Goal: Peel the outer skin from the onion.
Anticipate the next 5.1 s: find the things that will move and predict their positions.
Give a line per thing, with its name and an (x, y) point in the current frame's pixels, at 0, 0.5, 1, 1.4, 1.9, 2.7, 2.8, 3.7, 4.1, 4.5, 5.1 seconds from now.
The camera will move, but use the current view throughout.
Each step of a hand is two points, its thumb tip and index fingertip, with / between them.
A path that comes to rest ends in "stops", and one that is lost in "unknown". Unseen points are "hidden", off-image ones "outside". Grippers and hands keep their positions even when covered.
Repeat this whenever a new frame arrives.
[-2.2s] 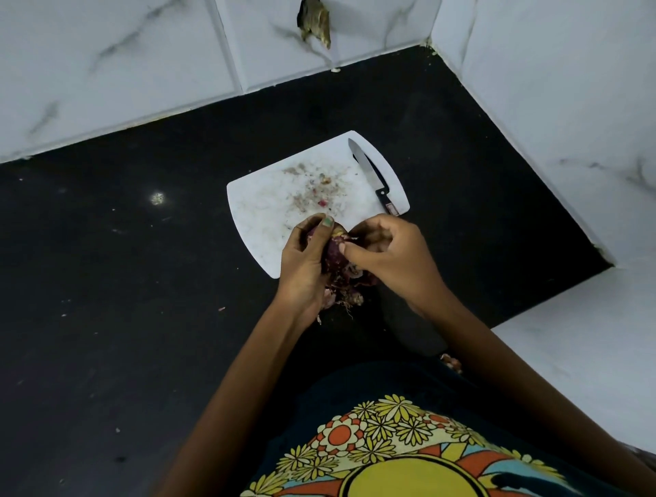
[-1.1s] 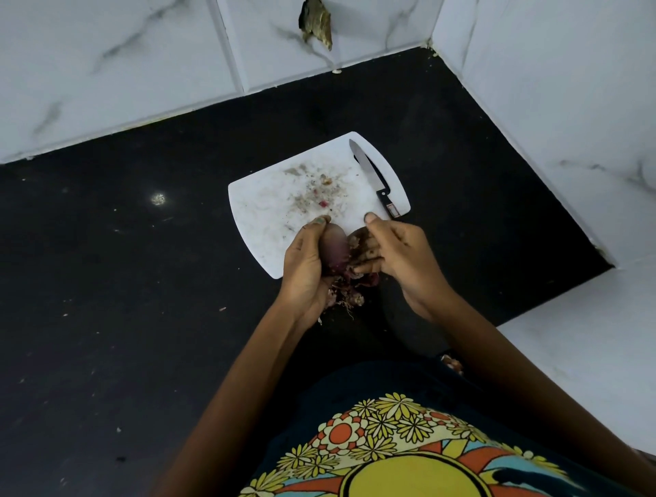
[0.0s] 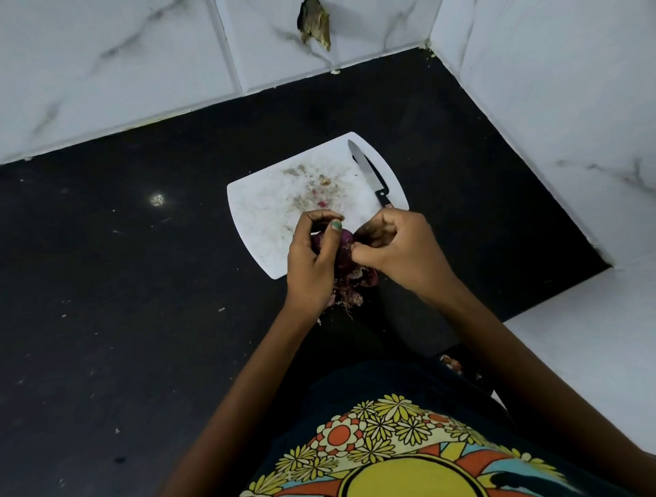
red onion: (334, 249) (325, 240) (323, 240) (323, 242) (327, 242) (322, 234) (322, 236) (315, 248) (312, 252) (321, 255) (323, 253)
left hand: (332, 221)/(339, 218) (325, 212)/(331, 209) (326, 211)/(327, 204) (324, 208)/(325, 202) (332, 211)/(335, 203) (323, 208)/(322, 199) (324, 210)/(321, 199) (293, 220)/(318, 221) (288, 217)/(332, 222) (285, 207)/(342, 236) (285, 205)/(339, 240)
right hand: (350, 244)/(356, 238) (345, 235)/(343, 229) (351, 232)/(350, 231) (343, 237)/(345, 228) (344, 241)/(348, 231) (346, 227)/(344, 223) (347, 226)/(346, 225) (378, 239)/(375, 233) (348, 229)/(345, 224) (331, 257)/(316, 234) (333, 255)/(323, 239)

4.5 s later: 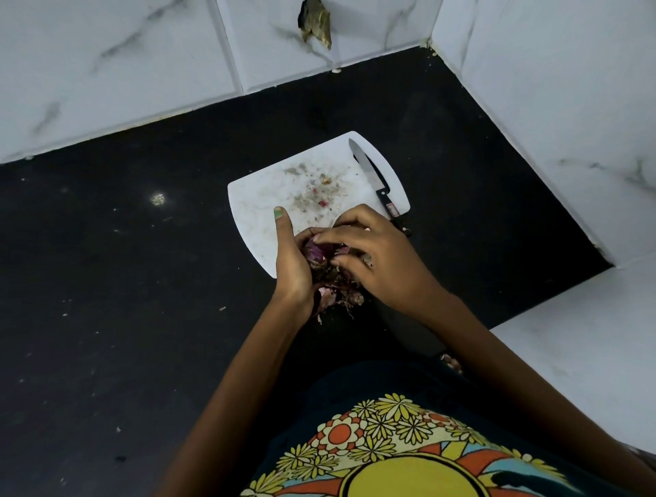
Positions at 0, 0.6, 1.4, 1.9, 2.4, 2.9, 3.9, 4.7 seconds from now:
red onion: (322, 254) (324, 253) (330, 238) (323, 210) (312, 131) (308, 114) (313, 128) (307, 140)
left hand: (286, 207)/(343, 235) (286, 204)/(340, 239) (318, 227)/(332, 213) (310, 192)/(326, 177) (310, 98)/(315, 79) (287, 76)/(315, 67) (306, 56)/(331, 76) (298, 69)/(332, 80)
right hand: (332, 256)/(317, 234) (334, 255)/(324, 238) (331, 241)/(335, 234) (336, 212)/(332, 195) (336, 112)/(325, 94) (305, 120)/(314, 90) (343, 121)/(336, 106) (332, 135)/(327, 121)

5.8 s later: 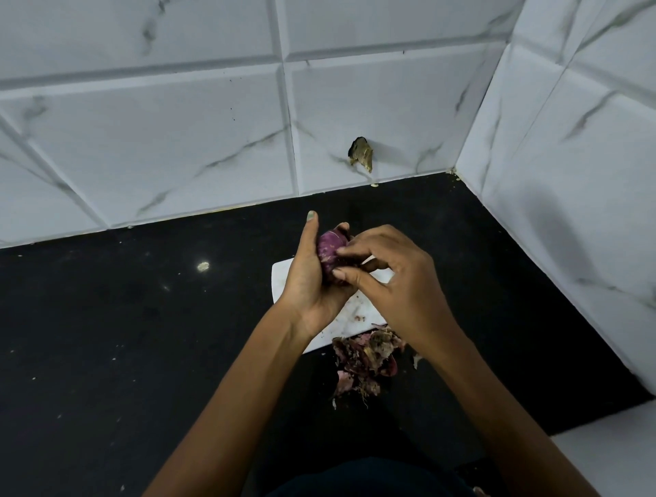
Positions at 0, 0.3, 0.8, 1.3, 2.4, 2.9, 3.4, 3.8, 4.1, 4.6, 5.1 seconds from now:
red onion: (334, 255) (331, 255) (326, 256) (330, 257) (348, 257) (354, 265) (375, 249) (370, 253) (367, 254) (369, 252) (358, 253)
left hand: (321, 211)/(356, 233) (319, 210)/(353, 231) (314, 228)/(341, 234) (322, 225)/(353, 232) (331, 227)/(371, 243) (335, 231)/(370, 250) (375, 249)/(375, 219) (355, 239)/(370, 226) (332, 233)/(367, 227) (369, 247)/(366, 224) (336, 219)/(348, 236)
right hand: (334, 265)/(335, 251) (333, 272)/(337, 241) (358, 262)/(359, 257) (384, 247)/(373, 247) (406, 251)/(393, 267) (366, 250)/(362, 238) (386, 241)/(378, 230) (377, 245)/(374, 232) (376, 246)/(374, 233) (380, 245)/(375, 233) (360, 253)/(366, 234)

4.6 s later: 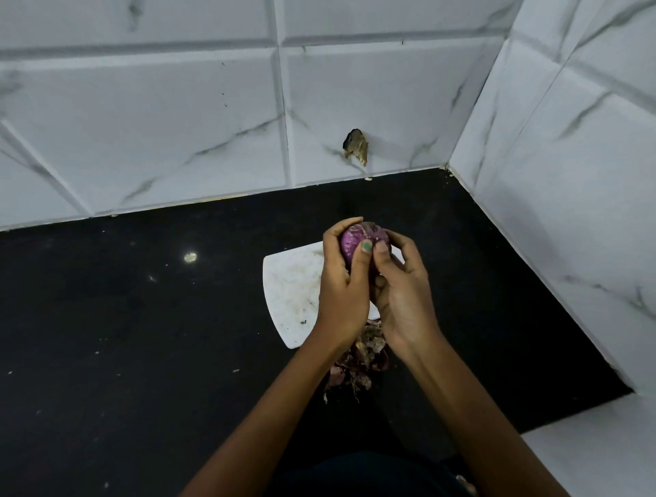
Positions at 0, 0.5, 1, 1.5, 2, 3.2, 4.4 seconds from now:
red onion: (365, 247) (354, 248) (363, 242) (355, 245) (358, 239) (339, 262) (311, 261)
left hand: (365, 242)/(363, 218) (332, 212)/(344, 230) (363, 231)/(364, 211) (328, 216)/(357, 214) (367, 234)/(361, 211) (292, 236)/(356, 238) (265, 221)/(332, 239)
right hand: (377, 240)/(372, 228) (357, 248)/(363, 228) (373, 237)/(368, 221) (355, 246)/(360, 222) (370, 236)/(366, 220) (337, 279)/(351, 256) (332, 268)/(329, 256)

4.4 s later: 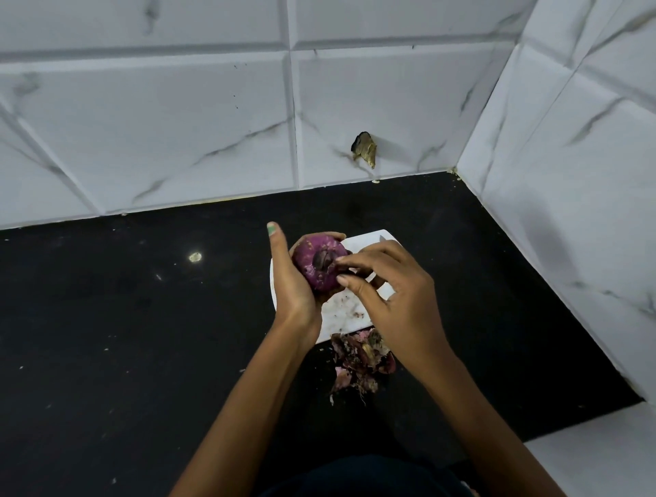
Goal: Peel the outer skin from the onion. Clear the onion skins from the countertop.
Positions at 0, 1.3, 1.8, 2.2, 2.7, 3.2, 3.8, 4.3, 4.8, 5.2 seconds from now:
red onion: (321, 262) (315, 270) (322, 272) (323, 268) (321, 274) (336, 276) (343, 273) (325, 259) stops
left hand: (277, 222)/(342, 241) (293, 238)/(319, 246) (303, 239)/(341, 251) (294, 236)/(338, 261) (294, 243)/(335, 253) (318, 253)/(346, 261) (336, 292)/(328, 256) (327, 276)/(314, 247) (324, 284)/(316, 262) (327, 290)/(329, 279)
right hand: (343, 270)/(340, 257) (359, 264)/(349, 265) (337, 274)/(339, 261) (325, 282)/(322, 281) (358, 319)/(363, 323) (326, 301)/(340, 250) (341, 278)/(350, 255) (342, 266)/(336, 251) (366, 268)/(363, 254) (365, 295)/(358, 300)

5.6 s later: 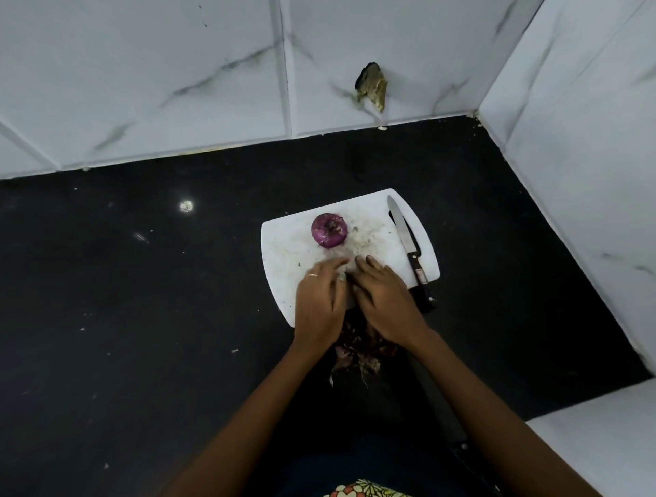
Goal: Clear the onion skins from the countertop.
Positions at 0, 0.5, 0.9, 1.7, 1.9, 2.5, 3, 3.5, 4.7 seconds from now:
red onion: (329, 231) (337, 231) (350, 211) (366, 245) stops
pile of onion skins: (363, 346) (363, 346) (363, 346) (363, 346) (363, 346) (363, 346) (363, 346) (383, 345) (423, 321)
left hand: (341, 271)/(345, 255) (350, 238)/(325, 210) (363, 219)/(342, 193) (323, 223)/(324, 213) (332, 274)/(319, 246) (364, 306)/(343, 265) (377, 324)/(369, 286) (346, 335)/(352, 307) (394, 292)/(437, 287)
right hand: (354, 282)/(348, 265) (380, 235)/(373, 218) (320, 302)/(312, 268) (339, 274)/(341, 283) (363, 248)/(358, 261) (438, 276)/(422, 282) (453, 307)/(435, 311) (424, 341)/(415, 321) (444, 319)/(436, 293)

